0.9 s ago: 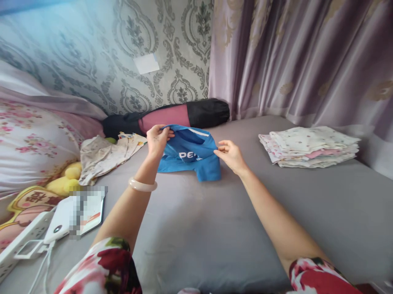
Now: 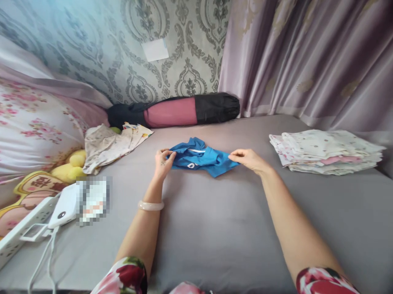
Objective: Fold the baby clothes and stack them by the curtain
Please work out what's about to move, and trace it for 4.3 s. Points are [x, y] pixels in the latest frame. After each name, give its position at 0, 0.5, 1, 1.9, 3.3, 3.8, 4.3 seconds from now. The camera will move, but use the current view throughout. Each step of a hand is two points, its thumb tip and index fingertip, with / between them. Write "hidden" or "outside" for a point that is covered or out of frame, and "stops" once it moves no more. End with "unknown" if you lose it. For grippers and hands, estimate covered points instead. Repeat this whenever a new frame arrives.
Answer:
blue Pepsi T-shirt: [200, 158] [206, 166] [203, 166] [202, 165] [201, 136] [198, 115] [210, 125]
left hand: [176, 152]/[174, 154] [184, 159]/[183, 158] [185, 164]/[185, 160] [184, 164]/[181, 162] [112, 52]/[117, 56] unknown
right hand: [228, 157]/[229, 159] [242, 174]/[245, 172] [223, 160]/[224, 166] [225, 178]/[220, 171] [259, 64]/[259, 73] [248, 63]/[248, 69] [255, 57]/[252, 63]

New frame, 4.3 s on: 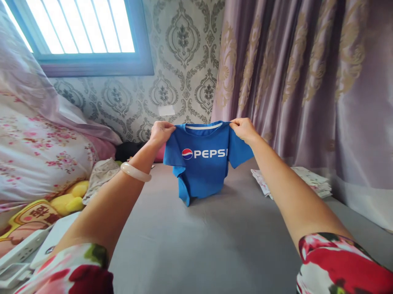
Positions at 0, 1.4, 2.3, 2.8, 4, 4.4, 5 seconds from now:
blue Pepsi T-shirt: [204, 161] [199, 219] [203, 218] [203, 224] [201, 216] stops
right hand: [228, 124]/[227, 127] [222, 157]/[222, 159] [215, 172]/[215, 174] [209, 174]/[210, 175] [234, 180]/[234, 185] [234, 185]/[234, 187] [235, 185]/[236, 185]

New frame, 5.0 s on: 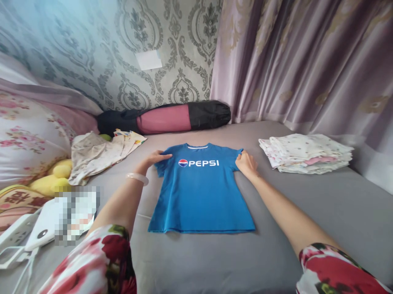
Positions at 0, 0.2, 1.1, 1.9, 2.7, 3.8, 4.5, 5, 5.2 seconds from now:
left hand: [172, 156]/[166, 156] [162, 160]/[159, 158] unknown
right hand: [240, 156]/[241, 156] [240, 156]/[241, 156] [245, 166]/[246, 171] [243, 215]/[258, 220] [225, 186]/[228, 173] [207, 146]/[210, 145] [206, 146]/[203, 146] stops

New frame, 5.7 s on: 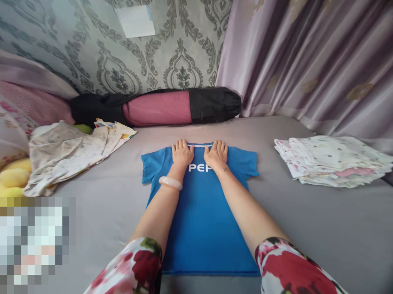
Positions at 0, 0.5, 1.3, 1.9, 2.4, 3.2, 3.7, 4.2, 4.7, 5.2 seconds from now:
blue Pepsi T-shirt: [204, 204] [203, 205] [203, 205] [203, 205] [203, 205] [204, 201] [210, 207] [206, 209] [197, 198] [195, 199]
left hand: [192, 146]/[185, 140] [186, 156]/[179, 147] [183, 237]/[186, 208] [160, 200]/[161, 189] [224, 172]/[224, 171] [252, 167]/[251, 164] [244, 154]/[244, 156] [219, 152]/[216, 151] [214, 161]/[208, 146] [212, 164]/[213, 153]
right hand: [207, 146]/[216, 141] [212, 155]/[217, 146] [222, 225]/[218, 199] [246, 216]/[243, 194] [260, 209]/[252, 208] [252, 229]/[265, 238] [263, 240]/[269, 243] [262, 247]/[259, 244] [252, 243]/[245, 243] [225, 176]/[222, 163]

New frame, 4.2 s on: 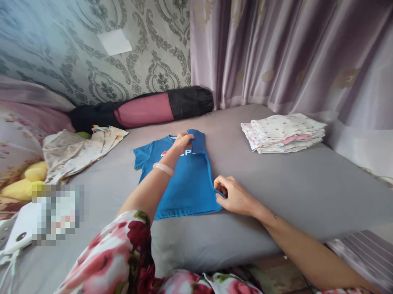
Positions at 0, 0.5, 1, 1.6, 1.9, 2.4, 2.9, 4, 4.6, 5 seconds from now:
left hand: [194, 138]/[192, 137] [192, 146]/[187, 135] [191, 149]/[191, 140] [190, 151]/[193, 138] [190, 154]/[200, 145] [184, 150]/[191, 147] [181, 149]/[185, 145] [163, 191]/[162, 179] [161, 190]/[158, 179] [158, 189]/[155, 178]
right hand: [220, 195]/[217, 192] [210, 190]/[209, 193] [200, 155]/[199, 147] [201, 139]/[201, 134] [203, 139]/[202, 134] [202, 136]/[201, 131] [189, 143]/[196, 137] [192, 175]/[196, 162] [188, 168]/[189, 162] [187, 146]/[193, 139]

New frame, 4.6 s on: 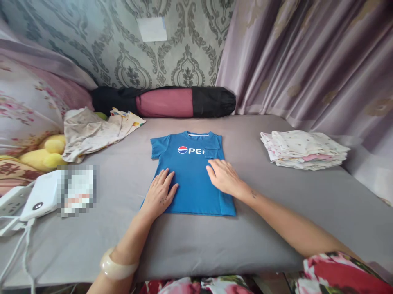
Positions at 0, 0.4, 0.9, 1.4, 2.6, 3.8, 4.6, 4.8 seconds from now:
left hand: [177, 185]/[174, 173] [174, 183]/[171, 172] [175, 183]/[176, 173] [175, 183]/[175, 172] [156, 179]/[155, 174] [157, 182]/[158, 182] [172, 186]/[171, 184] [173, 186]/[173, 184]
right hand: [209, 168]/[207, 162] [205, 146]/[210, 140] [203, 141]/[210, 136] [202, 138]/[210, 134] [172, 142]/[173, 140] [163, 137]/[163, 137] [188, 142]/[187, 137] [190, 143]/[189, 138]

